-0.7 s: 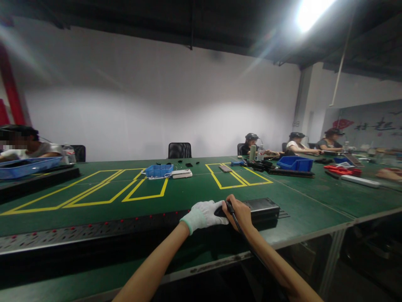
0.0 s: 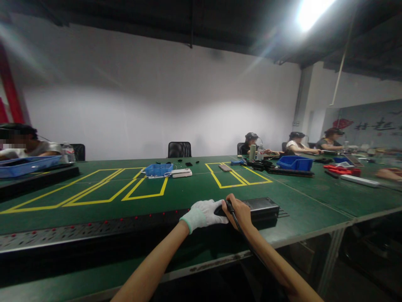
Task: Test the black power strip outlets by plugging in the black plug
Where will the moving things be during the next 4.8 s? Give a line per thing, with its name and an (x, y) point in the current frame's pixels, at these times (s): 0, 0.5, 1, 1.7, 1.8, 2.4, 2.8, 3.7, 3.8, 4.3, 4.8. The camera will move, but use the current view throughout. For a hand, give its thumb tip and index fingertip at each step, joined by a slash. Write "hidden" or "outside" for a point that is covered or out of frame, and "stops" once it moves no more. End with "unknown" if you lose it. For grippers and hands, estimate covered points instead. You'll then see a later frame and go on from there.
black plug with cord: (229, 205) (229, 204) (228, 204) (229, 204) (229, 204) (228, 204) (229, 206) (220, 192) (219, 190) (216, 184) (214, 180)
long black power strip: (160, 224) (160, 224) (160, 224) (160, 224) (160, 224) (160, 224) (160, 224) (162, 205) (162, 201) (167, 188) (175, 184)
left hand: (228, 220)/(222, 205) (228, 220)/(222, 205) (228, 219)/(222, 205) (228, 220)/(221, 205) (228, 220)/(222, 205) (228, 219)/(221, 205) (227, 226)/(221, 204) (198, 211)/(195, 192) (197, 209)/(194, 191) (197, 196)/(196, 182) (208, 187)/(208, 178)
right hand: (224, 201)/(227, 201) (224, 201)/(227, 202) (224, 201)/(227, 202) (224, 201)/(227, 201) (224, 201)/(227, 201) (224, 201)/(227, 202) (225, 201)/(226, 202) (214, 189)/(217, 189) (214, 188)/(217, 189) (212, 181)/(215, 182) (212, 179)/(213, 178)

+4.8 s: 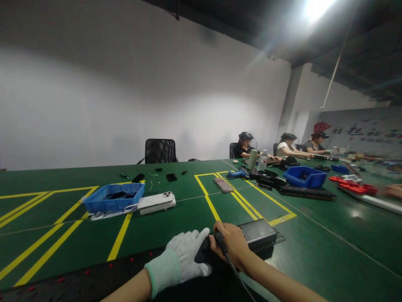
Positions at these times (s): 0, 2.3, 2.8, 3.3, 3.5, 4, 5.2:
black plug with cord: (219, 238) (220, 243) (223, 253) (226, 263) (229, 269) (229, 270) (227, 266)
long black power strip: (129, 274) outside outside outside outside (120, 300) (120, 300)
right hand: (213, 235)/(215, 232) (215, 240)/(219, 237) (217, 248)/(221, 246) (221, 258)/(224, 255) (224, 263)/(227, 261) (228, 272)/(225, 262) (223, 273)/(222, 263)

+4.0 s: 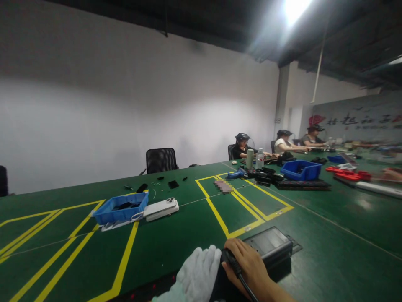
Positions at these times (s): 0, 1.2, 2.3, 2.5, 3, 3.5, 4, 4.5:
left hand: (219, 295)/(222, 255) (222, 297)/(220, 246) (219, 291)/(219, 247) (219, 291)/(219, 246) (217, 292)/(217, 248) (218, 292)/(217, 251) (218, 296)/(218, 250) (220, 290)/(219, 248)

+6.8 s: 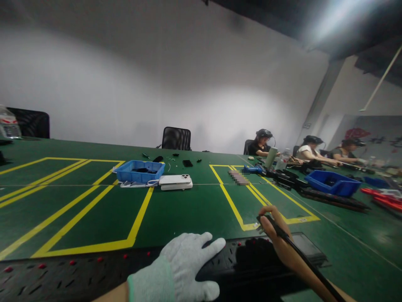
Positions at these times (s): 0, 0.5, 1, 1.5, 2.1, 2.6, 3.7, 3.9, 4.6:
black plug with cord: (267, 222) (238, 236) (232, 251) (236, 247) (233, 256) stops
left hand: (215, 292)/(220, 240) (215, 288)/(220, 240) (220, 291)/(221, 242) (220, 295)/(222, 243) (220, 297)/(222, 241) (223, 296)/(224, 240) (226, 280)/(223, 240) (225, 279)/(223, 241) (220, 273)/(225, 243)
right hand: (262, 214)/(262, 217) (229, 230)/(233, 238) (229, 244)/(230, 247) (225, 243)/(228, 242) (228, 251)/(230, 250) (229, 253)/(228, 244) (225, 291)/(228, 245) (225, 282)/(227, 245) (225, 274)/(228, 250)

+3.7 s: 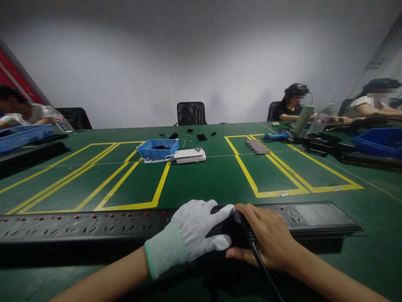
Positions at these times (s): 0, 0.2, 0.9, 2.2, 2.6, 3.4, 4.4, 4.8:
left hand: (230, 241)/(230, 207) (230, 240)/(230, 208) (225, 234)/(232, 210) (228, 254)/(231, 210) (226, 238)/(232, 210) (223, 236)/(233, 210) (225, 239)/(232, 210) (224, 233)/(232, 211)
right hand: (230, 249)/(235, 212) (231, 242)/(235, 212) (231, 235)/(236, 216) (232, 233)/(236, 216) (228, 246)/(238, 215) (228, 233)/(239, 215) (230, 244)/(237, 215) (230, 235)/(237, 216)

